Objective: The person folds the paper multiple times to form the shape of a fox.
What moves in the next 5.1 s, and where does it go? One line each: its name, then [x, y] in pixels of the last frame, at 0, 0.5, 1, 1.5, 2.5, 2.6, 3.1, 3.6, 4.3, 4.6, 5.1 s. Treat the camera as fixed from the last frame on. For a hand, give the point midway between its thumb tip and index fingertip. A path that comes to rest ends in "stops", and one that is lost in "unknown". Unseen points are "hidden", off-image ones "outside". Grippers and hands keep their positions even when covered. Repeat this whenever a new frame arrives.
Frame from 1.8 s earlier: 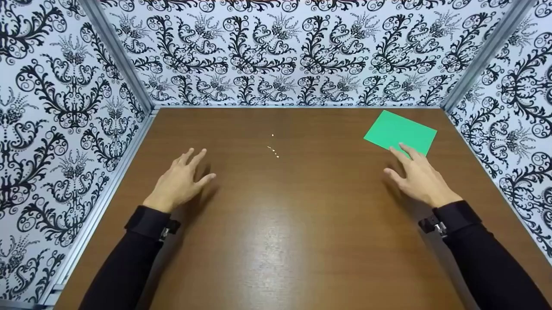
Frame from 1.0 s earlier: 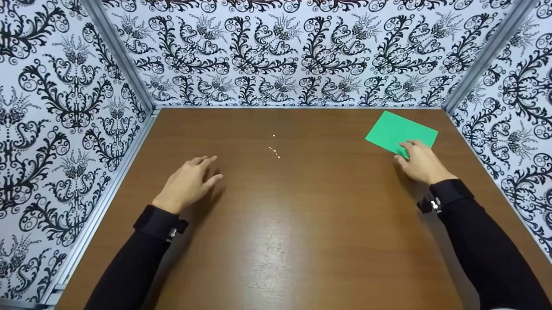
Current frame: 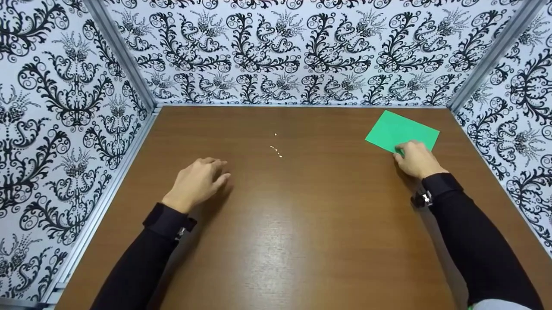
green square paper: [402, 135] [392, 137] [375, 140] [355, 145] [335, 153] [333, 154] [323, 159] [314, 163] [309, 166] [308, 169] [306, 169]
left hand: [229, 171] [234, 171] [242, 171] [267, 167] [313, 171] [314, 171] [314, 170] [306, 175] [301, 176] stops
right hand: [397, 153] [390, 155] [377, 159] [358, 164] [339, 173] [337, 175] [328, 181] [317, 186] [305, 193] [302, 197] [311, 188]

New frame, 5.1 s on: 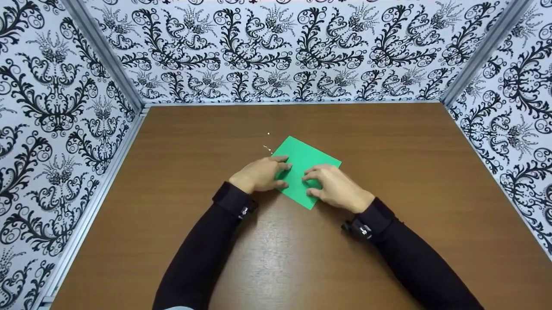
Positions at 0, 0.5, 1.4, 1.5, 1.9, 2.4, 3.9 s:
green square paper: [300, 170] [291, 167] [290, 167] [289, 167] [290, 168] [291, 173] [290, 173]
left hand: [292, 178] [284, 176] [282, 172] [282, 171] [281, 159] [285, 152] [284, 146]
right hand: [306, 189] [302, 193] [301, 198] [300, 198] [301, 200] [302, 205] [303, 205]

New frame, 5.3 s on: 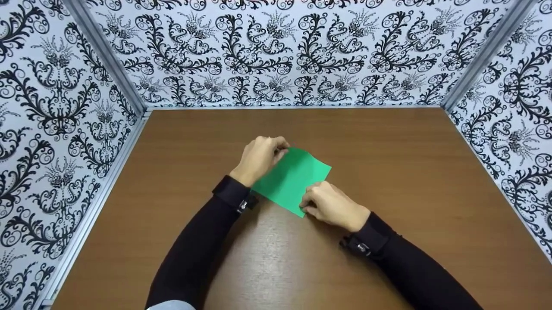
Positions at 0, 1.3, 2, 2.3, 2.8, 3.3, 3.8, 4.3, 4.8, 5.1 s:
left hand: [289, 152] [295, 194] [295, 206] [295, 210] [292, 210] [293, 210] [298, 213] stops

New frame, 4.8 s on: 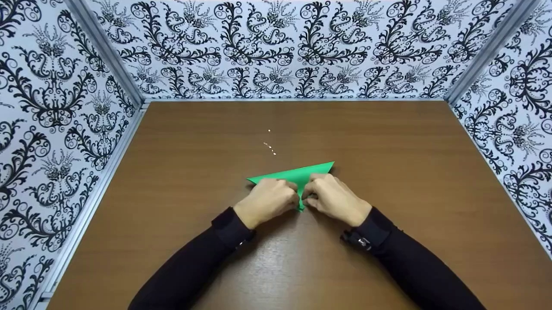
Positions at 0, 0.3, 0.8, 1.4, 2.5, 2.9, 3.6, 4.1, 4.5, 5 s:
right hand: [307, 205] [306, 204] [307, 205] [306, 205] [297, 174] [292, 176] [289, 174] [288, 171] [288, 171] [294, 170]

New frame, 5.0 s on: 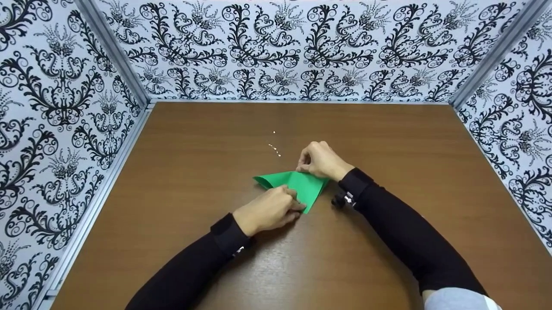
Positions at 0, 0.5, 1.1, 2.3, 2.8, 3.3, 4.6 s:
right hand: [299, 172] [308, 170] [320, 169] [342, 167] [343, 165] [325, 170] [313, 194]

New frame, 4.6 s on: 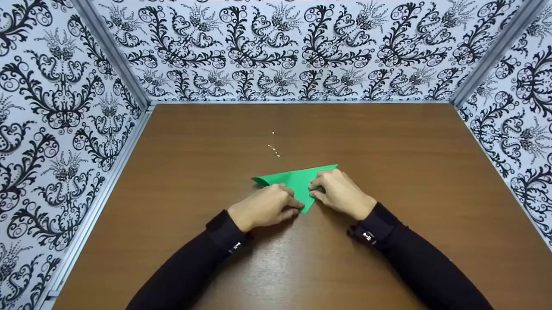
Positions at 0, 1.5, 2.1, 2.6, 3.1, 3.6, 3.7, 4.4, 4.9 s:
left hand: [301, 214] [294, 181] [290, 182] [284, 183] [286, 182] [277, 184] [276, 184] [266, 185] [256, 188]

